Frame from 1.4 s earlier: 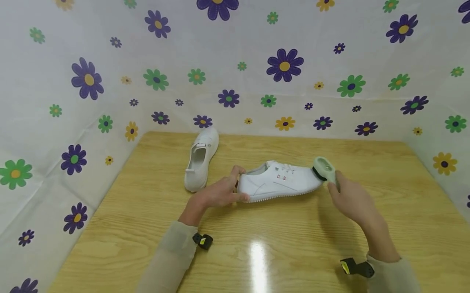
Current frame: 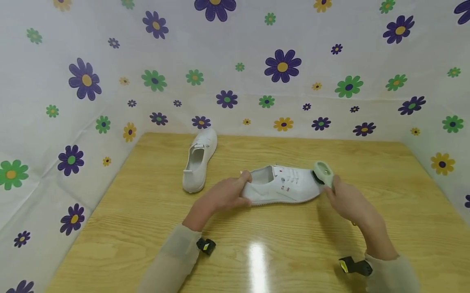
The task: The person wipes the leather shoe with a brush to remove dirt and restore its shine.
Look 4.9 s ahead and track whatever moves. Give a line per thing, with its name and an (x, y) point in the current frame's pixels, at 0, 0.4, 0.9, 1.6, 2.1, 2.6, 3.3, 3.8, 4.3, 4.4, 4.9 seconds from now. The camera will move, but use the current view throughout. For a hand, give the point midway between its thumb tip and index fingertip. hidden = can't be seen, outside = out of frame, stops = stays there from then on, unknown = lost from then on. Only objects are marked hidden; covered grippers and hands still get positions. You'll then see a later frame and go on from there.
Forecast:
pale green shoe brush: (324, 174) (316, 173) (312, 173) (309, 174) (318, 177) (318, 176) (317, 174) (312, 178) (305, 181) (311, 180) (324, 176)
left hand: (242, 190) (242, 190) (243, 191) (243, 192) (242, 192) (243, 192) (243, 191) (240, 172) (237, 181) (239, 181) (243, 179)

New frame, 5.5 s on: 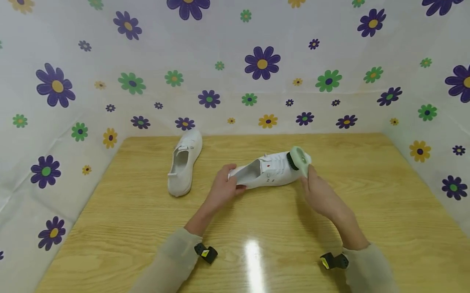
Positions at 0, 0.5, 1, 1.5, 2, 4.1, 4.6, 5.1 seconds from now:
white leather shoe: (269, 171) (271, 174) (269, 175) (270, 180) (271, 187) (273, 183) stops
pale green shoe brush: (300, 162) (310, 160) (307, 164) (312, 167) (316, 165) (286, 172) (287, 174) (276, 178)
left hand: (229, 171) (232, 178) (229, 177) (228, 178) (232, 186) (235, 184) stops
right hand: (297, 168) (301, 168) (300, 172) (303, 180) (303, 178) (275, 175) (274, 179) (265, 183)

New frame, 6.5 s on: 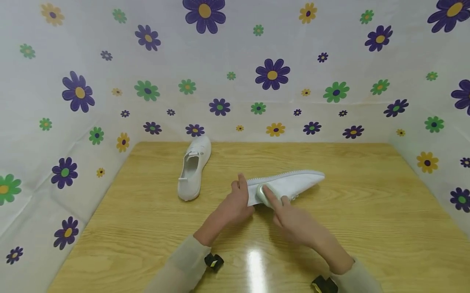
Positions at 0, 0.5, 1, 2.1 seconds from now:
pale green shoe brush: (265, 195) (264, 201) hidden (281, 182)

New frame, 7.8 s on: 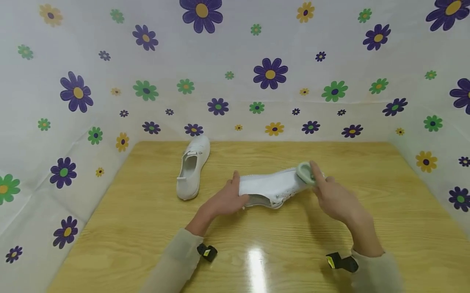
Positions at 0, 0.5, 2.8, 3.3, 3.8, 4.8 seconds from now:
pale green shoe brush: (307, 174) (294, 177) (260, 186) (308, 169) (326, 169) (337, 170)
left hand: (234, 180) (236, 178) (238, 187) (234, 182) (238, 186) (237, 166)
right hand: (295, 175) (291, 173) (256, 182) (296, 166) (313, 164) (322, 165)

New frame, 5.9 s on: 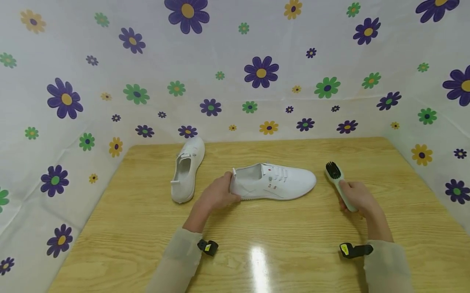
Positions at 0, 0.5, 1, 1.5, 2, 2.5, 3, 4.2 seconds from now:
pale green shoe brush: (338, 181) (338, 180) (337, 180) (331, 171) (331, 171) (331, 171) (331, 171) hidden
left hand: (230, 184) (229, 185) (226, 185) (227, 181) (235, 177) (245, 166) (239, 170) unknown
right hand: (325, 185) (326, 190) (326, 191) (320, 163) (301, 164) unknown

